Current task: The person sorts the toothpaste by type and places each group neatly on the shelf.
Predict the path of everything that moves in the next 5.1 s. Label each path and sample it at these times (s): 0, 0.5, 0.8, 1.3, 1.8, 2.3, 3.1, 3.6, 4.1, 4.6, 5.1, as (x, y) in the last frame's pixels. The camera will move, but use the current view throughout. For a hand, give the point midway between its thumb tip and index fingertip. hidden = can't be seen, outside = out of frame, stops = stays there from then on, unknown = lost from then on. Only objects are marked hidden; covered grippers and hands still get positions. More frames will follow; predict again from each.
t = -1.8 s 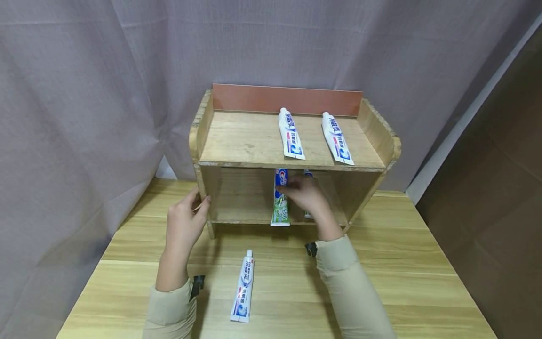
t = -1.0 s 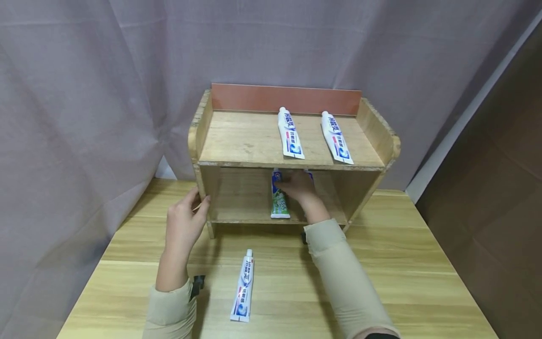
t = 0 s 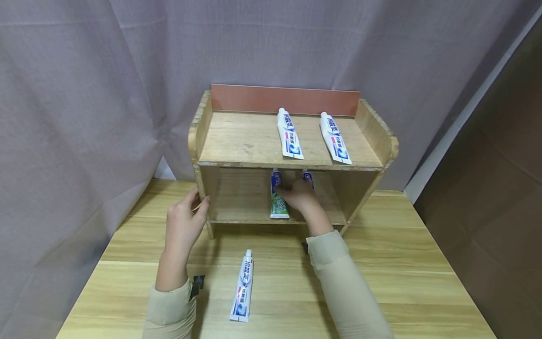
right hand: (290, 188) (291, 202) (292, 211) (292, 220) (287, 232) (281, 239) (263, 256) (257, 264) (250, 277) (249, 284) (249, 285)

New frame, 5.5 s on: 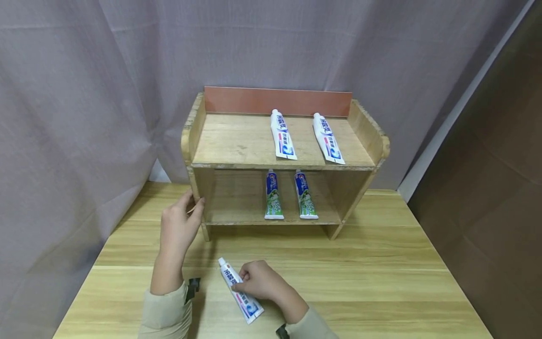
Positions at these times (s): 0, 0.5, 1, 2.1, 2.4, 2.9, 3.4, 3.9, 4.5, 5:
white toothpaste tube with blue lettering: (240, 290) (240, 285) (246, 275) (252, 262) (252, 256) (253, 247) (253, 237) (250, 228) (246, 221) (246, 211)
right hand: (246, 287) (247, 280) (252, 271) (259, 257) (259, 251) (261, 244) (261, 235) (258, 226) (254, 219) (254, 210)

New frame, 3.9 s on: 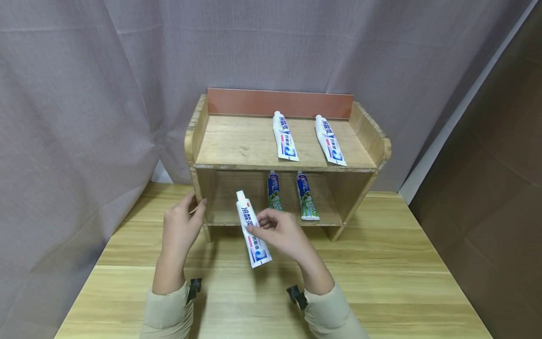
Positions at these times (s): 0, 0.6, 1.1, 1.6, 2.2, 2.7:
white toothpaste tube with blue lettering: (252, 229) (248, 222) (248, 211) (244, 200) (235, 168) (230, 137)
right hand: (260, 227) (256, 219) (256, 210) (253, 200) (244, 168) (240, 139)

